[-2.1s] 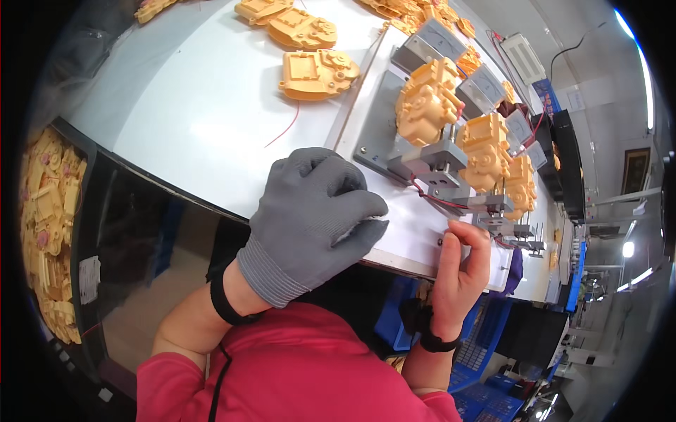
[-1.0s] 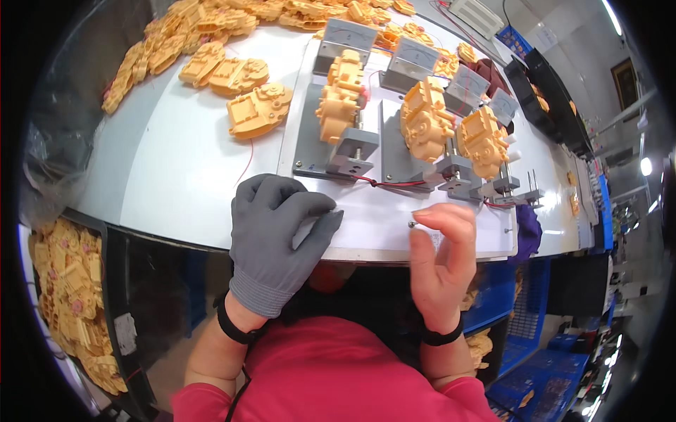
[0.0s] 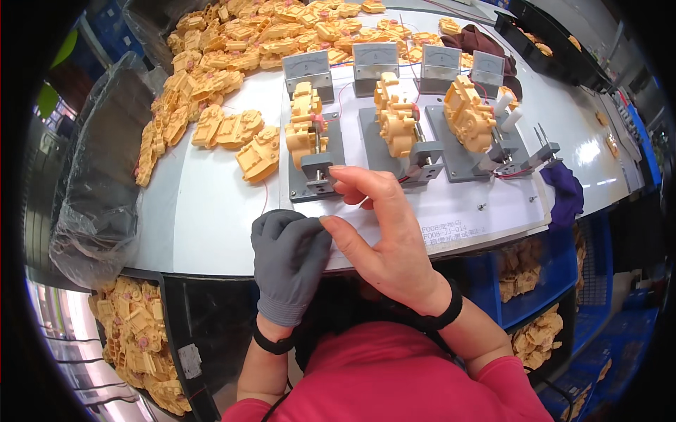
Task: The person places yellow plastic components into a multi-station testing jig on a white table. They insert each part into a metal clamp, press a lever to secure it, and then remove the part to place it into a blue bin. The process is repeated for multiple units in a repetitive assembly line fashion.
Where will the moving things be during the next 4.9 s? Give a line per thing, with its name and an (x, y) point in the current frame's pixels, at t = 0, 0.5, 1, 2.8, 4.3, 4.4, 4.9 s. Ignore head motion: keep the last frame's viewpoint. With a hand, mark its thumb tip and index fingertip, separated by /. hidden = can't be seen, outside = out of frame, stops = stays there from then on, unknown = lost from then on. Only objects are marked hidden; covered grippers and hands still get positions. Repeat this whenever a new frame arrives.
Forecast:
gray sliding jig clamp: (320, 183) (303, 177) (305, 177) (331, 186) stops
left hand: (325, 238)/(320, 223) (288, 241)/(289, 227) (283, 236)/(278, 218) (334, 237)/(329, 221) (336, 242)/(329, 227) (336, 243)/(329, 228) (333, 236)/(325, 218)
right hand: (331, 224)/(340, 172) (316, 224)/(324, 169) (313, 227)/(323, 173) (335, 228)/(338, 172) (334, 229)/(337, 171) (333, 229)/(338, 172) (331, 223)/(337, 165)

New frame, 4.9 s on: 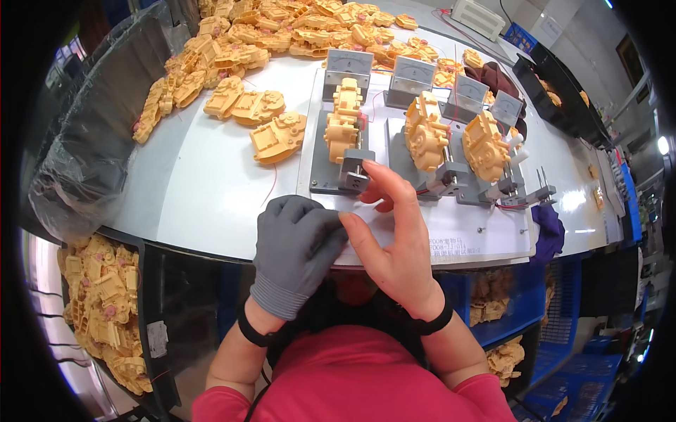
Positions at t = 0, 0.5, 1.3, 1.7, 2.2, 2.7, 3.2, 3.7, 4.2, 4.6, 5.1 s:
yellow plastic gearbox: (343, 120) (338, 103) (451, 306) hidden hidden hidden hidden hidden hidden hidden hidden
left hand: (338, 233)/(335, 214) (349, 110)/(335, 65) (442, 352)/(486, 276) (242, 152)/(238, 120) (297, 155)/(285, 110) (257, 215)/(252, 175) (253, 219)/(262, 197) (249, 222)/(258, 200) (264, 224)/(272, 203) (283, 229)/(290, 203) (283, 231)/(292, 201)
right hand: (344, 219)/(366, 165) (325, 232)/(336, 185) (451, 313)/(457, 274) (502, 314)/(505, 314) (474, 281)/(473, 265) (422, 235)/(426, 227) (415, 235)/(419, 228) (412, 239)/(418, 228) (414, 238)/(419, 228) (422, 239)/(427, 228) (427, 237)/(431, 230)

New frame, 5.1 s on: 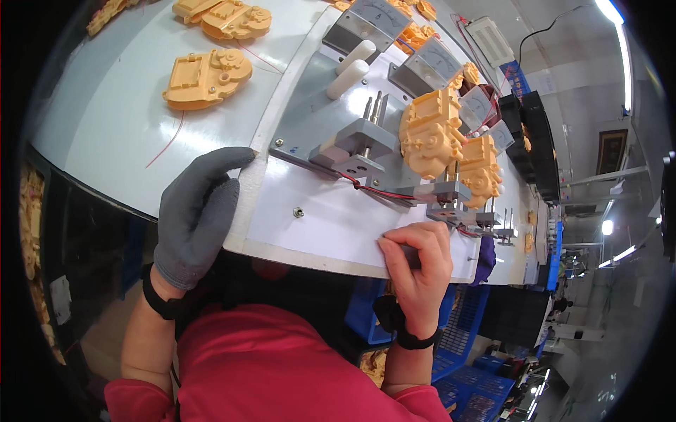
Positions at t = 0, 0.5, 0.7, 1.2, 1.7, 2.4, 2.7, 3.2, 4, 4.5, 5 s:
gray sliding jig clamp: (446, 209) (446, 209) (446, 209) (446, 209) (422, 213) (423, 208) (442, 205) stops
left hand: (219, 192)/(239, 153) (219, 185)/(236, 152) (219, 184)/(236, 150) (227, 146)/(242, 100) (415, 133)/(428, 130) unknown
right hand: (384, 241)/(393, 236) (379, 239)/(392, 237) (379, 240)/(397, 234) (408, 229)/(449, 195) (393, 222)/(417, 196) (387, 234)/(421, 204) (398, 242)/(447, 205) (433, 249)/(438, 247) (428, 250)/(435, 246) (424, 250)/(437, 248) (461, 235)/(475, 214)

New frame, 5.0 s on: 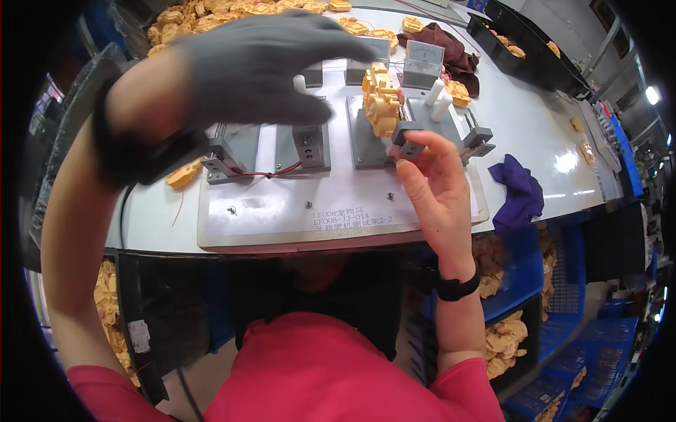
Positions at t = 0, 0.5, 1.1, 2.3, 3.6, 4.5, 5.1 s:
yellow plastic gearbox: (381, 100) (402, 33) hidden hidden hidden hidden hidden
yellow plastic gearbox: (184, 174) (184, 174) (184, 174) (147, 153) (188, 91) (221, 115) (219, 119)
gray sliding jig clamp: (219, 166) (219, 166) (219, 166) (226, 168) (219, 182) (216, 178) (214, 170)
gray sliding jig clamp: (408, 150) (409, 161) (426, 156) (402, 148) stops
left hand: (304, 104)/(368, 57) (345, 40)/(368, 30) (55, 160)/(47, 144) (132, 142)/(155, 116) (191, 97)/(177, 65) (211, 168)/(227, 109) (200, 233)/(197, 204)
right hand: (396, 171)/(407, 142) (414, 188)/(421, 163) (435, 183)/(442, 159) (222, 202)/(234, 154) (211, 219)/(216, 183) (209, 218)/(215, 179) (239, 222)/(240, 216)

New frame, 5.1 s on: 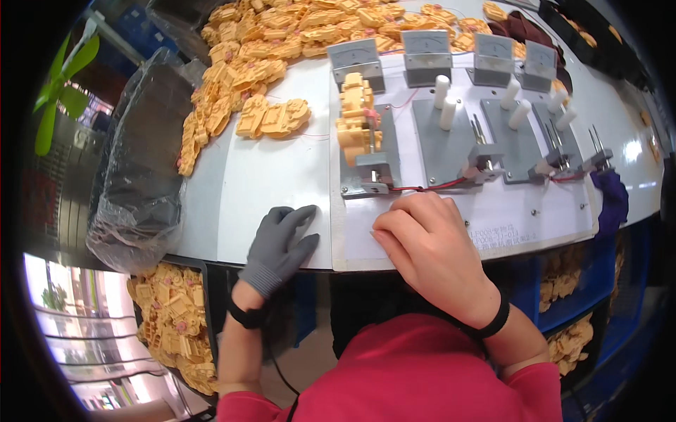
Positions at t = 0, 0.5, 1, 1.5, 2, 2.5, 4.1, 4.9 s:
yellow plastic gearbox: (285, 117) (291, 110) (244, 128) (252, 125) (312, 77) (349, 67) (465, 105) (451, 108)
gray sliding jig clamp: (484, 172) (484, 172) (484, 172) (484, 172) (478, 171) (482, 176) (482, 188) (483, 174)
left hand: (314, 239)/(310, 207) (308, 124)/(296, 99) (242, 127)/(247, 97) (196, 141)/(227, 107) (262, 61)/(287, 63) (312, 72)/(319, 52) (448, 129)/(481, 79) (416, 152)/(448, 71)
right hand: (383, 236)/(387, 230) (387, 234)/(390, 228) (388, 232)/(391, 225) (486, 190)/(508, 153) (471, 197)/(482, 156) (470, 201)/(482, 158) (474, 197)/(484, 173) (489, 205)/(504, 181)

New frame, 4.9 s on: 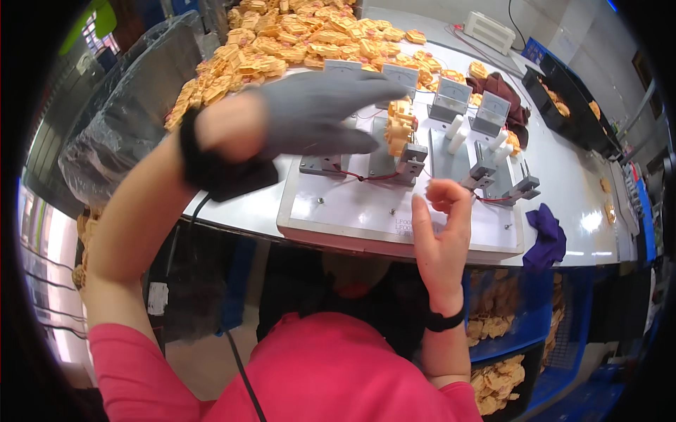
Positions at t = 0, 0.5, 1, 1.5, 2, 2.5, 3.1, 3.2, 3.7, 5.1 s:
yellow plastic gearbox: hidden (245, 99) (261, 101) (269, 135) (251, 78) (368, 68) (439, 65) (452, 77) (458, 153) (463, 144)
gray sliding jig clamp: (481, 179) (481, 179) (481, 179) (481, 179) (481, 179) (477, 182) (471, 194) (471, 194) (470, 194) (485, 189)
left hand: (363, 142)/(400, 94) (255, 175)/(258, 143) (268, 119)/(250, 100) (280, 125)/(266, 120) (243, 83)/(250, 62) (346, 78)/(362, 38) (428, 63)/(459, 54) (444, 72)/(471, 71) (439, 139)/(481, 149) (298, 212)/(305, 179)
right hand: (415, 203)/(430, 185) (395, 220)/(401, 214) (398, 220)/(404, 217) (396, 219)/(402, 215) (422, 214)/(433, 203) (470, 192)/(483, 178) (465, 199)/(477, 192) (464, 199)/(477, 193) (463, 201)/(477, 193) (459, 228)/(462, 224)

